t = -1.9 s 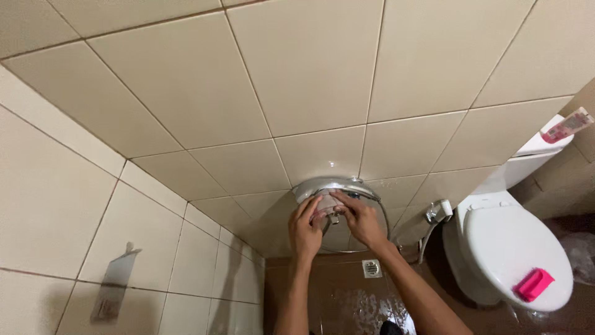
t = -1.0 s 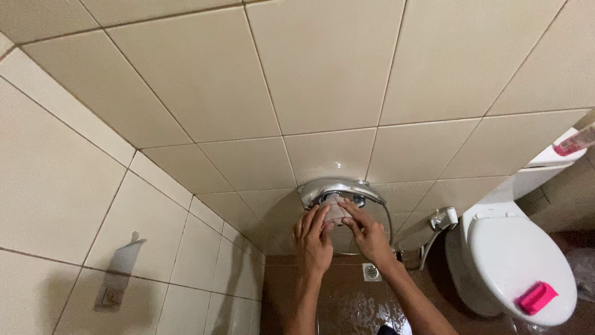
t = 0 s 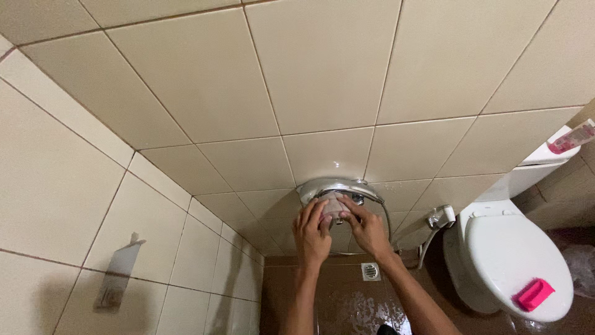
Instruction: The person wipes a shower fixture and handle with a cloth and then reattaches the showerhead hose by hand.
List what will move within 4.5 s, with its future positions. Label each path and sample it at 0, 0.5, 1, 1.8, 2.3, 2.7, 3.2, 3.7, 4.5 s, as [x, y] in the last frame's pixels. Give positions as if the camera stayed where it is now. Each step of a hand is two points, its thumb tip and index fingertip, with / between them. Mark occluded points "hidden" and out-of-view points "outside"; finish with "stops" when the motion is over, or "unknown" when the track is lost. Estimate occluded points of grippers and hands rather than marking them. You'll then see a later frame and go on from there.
pink checked cloth: [332, 207] [324, 206] [319, 187] [376, 193] [318, 187] [317, 192] [315, 190] [315, 199] [318, 188]
left hand: [328, 217]/[325, 201] [318, 223]/[318, 206] [324, 200]/[314, 182] [376, 207]/[374, 192] [321, 193]/[320, 177] [315, 209]/[306, 188] [318, 199]/[311, 184] [319, 213]/[306, 196] [322, 194]/[318, 181]
right hand: [341, 215]/[340, 198] [337, 216]/[330, 204] [325, 202]/[324, 178] [377, 211]/[383, 191] [329, 191]/[326, 173] [333, 193]/[325, 179] [347, 202]/[345, 184] stops

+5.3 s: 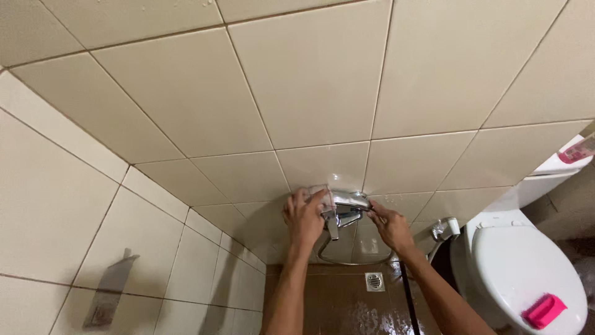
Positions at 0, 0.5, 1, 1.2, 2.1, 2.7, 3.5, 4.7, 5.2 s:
pink checked cloth: [319, 198] [332, 193] [345, 197] [333, 195] [330, 219] [333, 221] [329, 219] [329, 219] [336, 227]
left hand: [321, 213]/[325, 196] [370, 207]/[370, 194] [344, 207]/[345, 195] [336, 206]/[333, 192] [331, 229]/[323, 211] [331, 229]/[324, 211] [327, 225]/[321, 207] [327, 224]/[321, 208] [333, 231]/[324, 216]
right hand: [368, 213]/[370, 204] [377, 219]/[388, 191] [367, 213]/[368, 191] [355, 209]/[352, 191] [343, 226]/[338, 210] [344, 227]/[339, 212] [338, 226]/[333, 208] [336, 225]/[334, 208] [347, 231]/[341, 215]

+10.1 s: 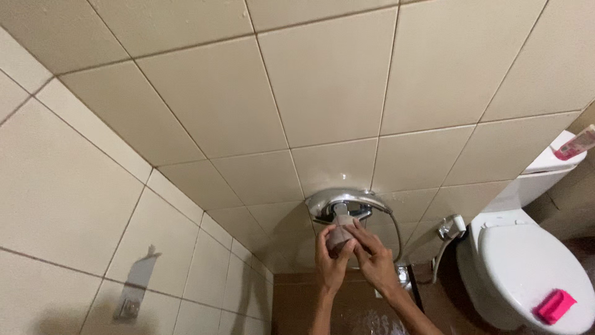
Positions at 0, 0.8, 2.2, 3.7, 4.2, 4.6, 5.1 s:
pink checked cloth: [339, 235] [296, 242] [405, 211] [369, 265] [383, 270] [360, 271] [323, 272]
chrome handheld showerhead with hose: [345, 195] [344, 185] [401, 225] [369, 230] [376, 222] [366, 220] [319, 230]
left hand: [351, 244]/[335, 223] [274, 245]/[281, 228] [417, 221]/[412, 200] [372, 281]/[362, 250] [384, 286]/[386, 258] [357, 286]/[368, 267] [328, 281]/[322, 254]
right hand: [354, 244]/[347, 228] [358, 197]/[361, 184] [408, 245]/[394, 247] [385, 273]/[373, 260] [388, 275]/[378, 263] [378, 265]/[376, 248] [346, 270]/[340, 251]

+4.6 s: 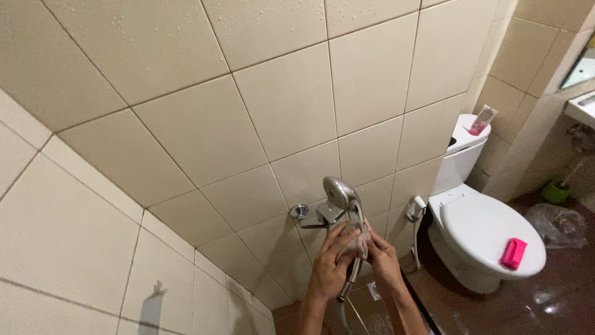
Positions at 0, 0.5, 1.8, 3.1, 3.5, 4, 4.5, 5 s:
pink checked cloth: [352, 239] [322, 247] [318, 236] [319, 242] [320, 256] [290, 264] [292, 269] [305, 263]
chrome handheld showerhead with hose: [346, 203] [309, 221] [336, 256] [340, 253] [335, 262] [320, 269] [319, 271] [327, 267]
left hand: [353, 253]/[357, 233] [329, 254]/[318, 232] [327, 237]/[320, 227] [336, 267]/[332, 242] [327, 283]/[328, 242] [321, 281]/[312, 253] [305, 279]/[299, 253] [334, 266]/[337, 252]
right hand: [366, 236]/[360, 224] [341, 246]/[332, 232] [338, 276]/[345, 248] [335, 267]/[339, 239] [335, 276]/[332, 247] [326, 289]/[322, 262] [342, 277]/[344, 268] [342, 278]/[342, 258]

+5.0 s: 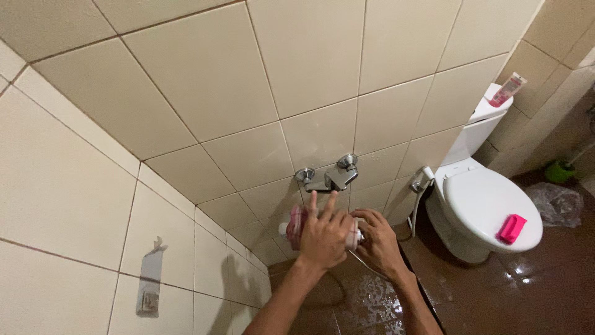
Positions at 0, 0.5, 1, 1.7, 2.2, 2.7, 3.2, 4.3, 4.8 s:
pink checked cloth: [311, 229] [313, 216] [306, 211] [310, 212] [318, 205] [322, 208] [314, 201] [295, 213] [309, 199]
chrome handheld showerhead with hose: [335, 234] [342, 224] [351, 228] [331, 225] [342, 219] [335, 221] [341, 213] [340, 232] [345, 215]
left hand: [341, 233]/[346, 219] [333, 238]/[330, 201] [350, 214]/[345, 207] [361, 221]/[357, 212] [319, 197]/[324, 195] [374, 217]/[366, 207] [317, 194]/[320, 186] [330, 218]/[329, 208] [350, 221]/[351, 197]
right hand: [349, 245]/[351, 225] [363, 238]/[362, 228] [354, 237]/[356, 226] [356, 231]/[355, 222] [369, 235]/[371, 233] [366, 224]/[363, 217] [368, 233]/[367, 215] [349, 243]/[348, 228] [353, 241]/[351, 233]

